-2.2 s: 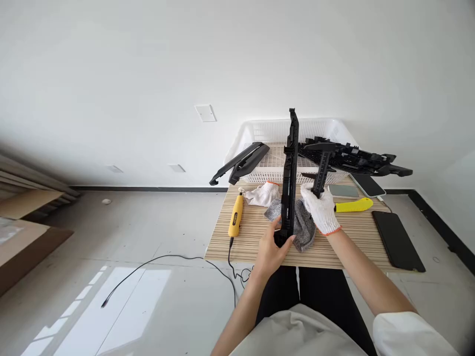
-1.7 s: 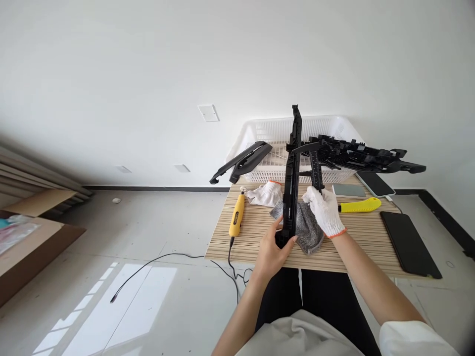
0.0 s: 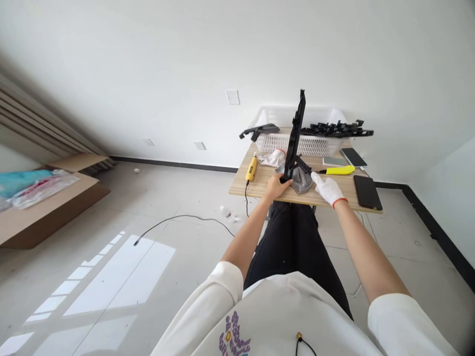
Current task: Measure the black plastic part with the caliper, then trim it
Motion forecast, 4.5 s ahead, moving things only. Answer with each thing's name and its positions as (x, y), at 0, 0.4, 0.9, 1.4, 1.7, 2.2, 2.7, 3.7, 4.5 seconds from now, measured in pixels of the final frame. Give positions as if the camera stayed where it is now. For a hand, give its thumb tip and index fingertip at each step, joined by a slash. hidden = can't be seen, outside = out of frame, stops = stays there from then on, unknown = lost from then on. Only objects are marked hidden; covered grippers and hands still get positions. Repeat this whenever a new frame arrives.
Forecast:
left hand: (292, 180)/(287, 176) (290, 179)/(285, 175) (286, 176)/(286, 166) (286, 178)/(289, 171) (287, 177)/(290, 171) (286, 177)/(287, 168) (286, 177)/(288, 173) (283, 176)/(284, 179) (280, 175)/(282, 177)
right hand: (312, 174)/(315, 191) (315, 178)/(317, 189) (314, 180)/(314, 173) (304, 183)/(310, 180) (298, 177)/(304, 171) (301, 175)/(302, 166) (298, 175)/(296, 167) (292, 174)/(288, 167) (303, 177)/(301, 168)

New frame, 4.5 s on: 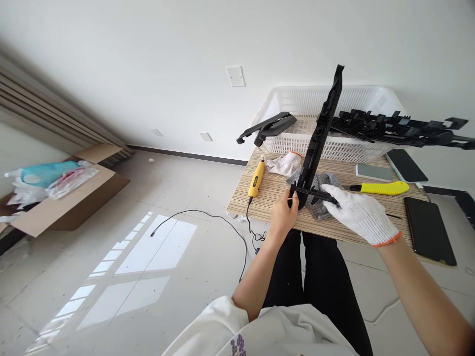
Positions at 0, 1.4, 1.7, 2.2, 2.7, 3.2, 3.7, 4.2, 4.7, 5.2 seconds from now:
long black plastic part: (319, 136) (316, 134) (318, 133) (319, 133) (316, 137) (321, 140) (323, 140) (327, 148) (323, 139) (320, 138)
black caliper: (330, 198) (330, 189) (331, 189) (330, 189) (328, 190) (328, 192) (329, 189) (330, 192) (330, 187) (331, 198)
left hand: (295, 193)/(297, 195) (294, 192)/(295, 185) (294, 194)/(293, 179) (295, 193)/(292, 181) (296, 191)/(296, 187) (299, 192)/(298, 187) (299, 192)/(299, 187) (293, 193)/(299, 187) (301, 192)/(299, 185) (308, 203)/(300, 186)
right hand: (328, 200)/(325, 184) (324, 194)/(337, 183) (326, 192)/(337, 181) (329, 193)/(337, 192) (324, 196)/(341, 191) (329, 199)/(341, 189) (332, 197)/(342, 192) (332, 198)/(346, 192) (333, 196)/(343, 193) (332, 203)/(340, 208)

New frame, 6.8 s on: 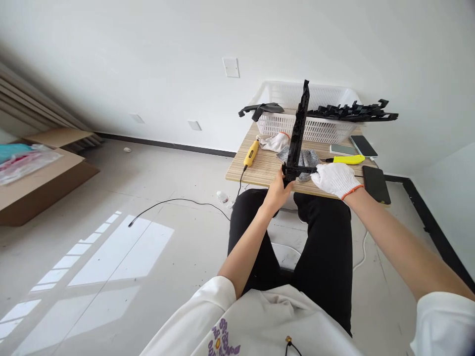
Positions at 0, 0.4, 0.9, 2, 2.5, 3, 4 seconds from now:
long black plastic part: (298, 133) (301, 128) (306, 100) (291, 122) (292, 123) stops
black caliper: (311, 170) (314, 164) hidden (306, 158) (305, 159) (310, 154) (309, 158)
left hand: (293, 181)/(286, 165) (297, 173)/(285, 159) (297, 156)/(288, 144) (288, 165)/(283, 154) stops

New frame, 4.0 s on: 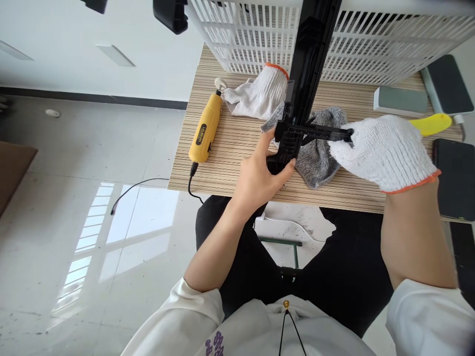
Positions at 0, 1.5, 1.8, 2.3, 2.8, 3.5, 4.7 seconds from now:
long black plastic part: (314, 35) outside outside outside (293, 34) (311, 29) (265, 54)
black caliper: (334, 133) (319, 125) (318, 127) (322, 135) (330, 151) (330, 149) (310, 166)
left hand: (291, 162)/(282, 131) (290, 151)/(274, 117) (289, 153)/(277, 121) (293, 159)/(281, 130) (295, 166)/(286, 149) (292, 171)/(289, 157) (282, 167)/(275, 159)
right hand: (332, 140)/(345, 145) (313, 132)/(321, 131) (314, 132)/(322, 131) (315, 137)/(324, 138) (329, 136)/(339, 155) (327, 138)/(335, 156) (309, 153)/(320, 159)

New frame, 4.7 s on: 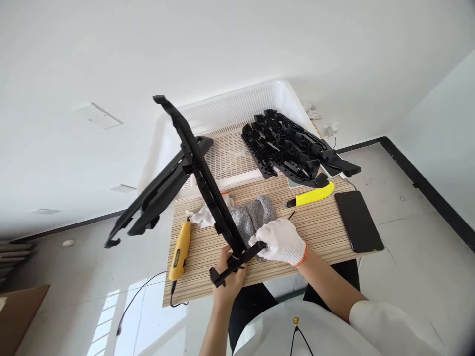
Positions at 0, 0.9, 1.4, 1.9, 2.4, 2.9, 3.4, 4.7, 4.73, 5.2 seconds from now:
long black plastic part: (208, 188) (212, 179) (213, 176) (204, 177) (204, 185) (201, 180) (202, 176) (207, 194) (207, 195) (212, 201)
black caliper: (255, 250) (258, 236) (266, 220) (264, 218) (266, 217) (259, 223) (261, 224) (256, 237) stops
left hand: (240, 254)/(235, 248) (244, 249)/(238, 243) (245, 249)/(237, 239) (244, 252)/(226, 234) stops
right hand: (251, 241)/(262, 240) (255, 228)/(267, 230) (258, 224)/(273, 223) (259, 223)/(271, 219) (260, 224)/(266, 205) (260, 228)/(259, 207) (265, 228)/(268, 214) (257, 245)/(258, 227) (256, 246)/(257, 228) (253, 248)/(251, 218)

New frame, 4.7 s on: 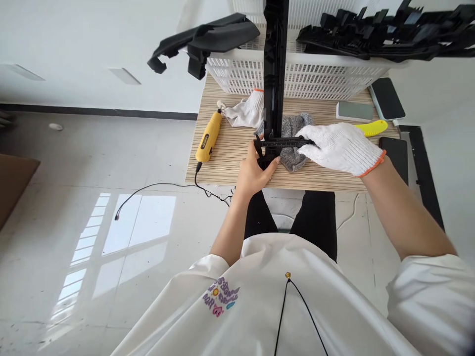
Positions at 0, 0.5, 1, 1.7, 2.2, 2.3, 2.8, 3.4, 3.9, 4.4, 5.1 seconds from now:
long black plastic part: (274, 64) (277, 74) (280, 53) (301, 86) (303, 85) (302, 85) (302, 82) (311, 62) (291, 92) (287, 89) (289, 96)
black caliper: (299, 142) (297, 141) (294, 153) (292, 140) (293, 146) (292, 146) (290, 149) (294, 151) (289, 174) (301, 156) (306, 107)
left hand: (277, 159)/(264, 136) (279, 159)/(265, 136) (281, 162)/(269, 135) (249, 212)/(261, 217) unknown
right hand: (303, 146)/(302, 136) (295, 151)/(298, 125) (292, 157)/(286, 133) (281, 145)/(280, 133) (289, 148)/(284, 135) (289, 149)/(283, 136) (289, 149)/(283, 135) (294, 149)/(282, 137) (288, 170)/(276, 161) (297, 157)/(290, 143) (304, 112)/(313, 100)

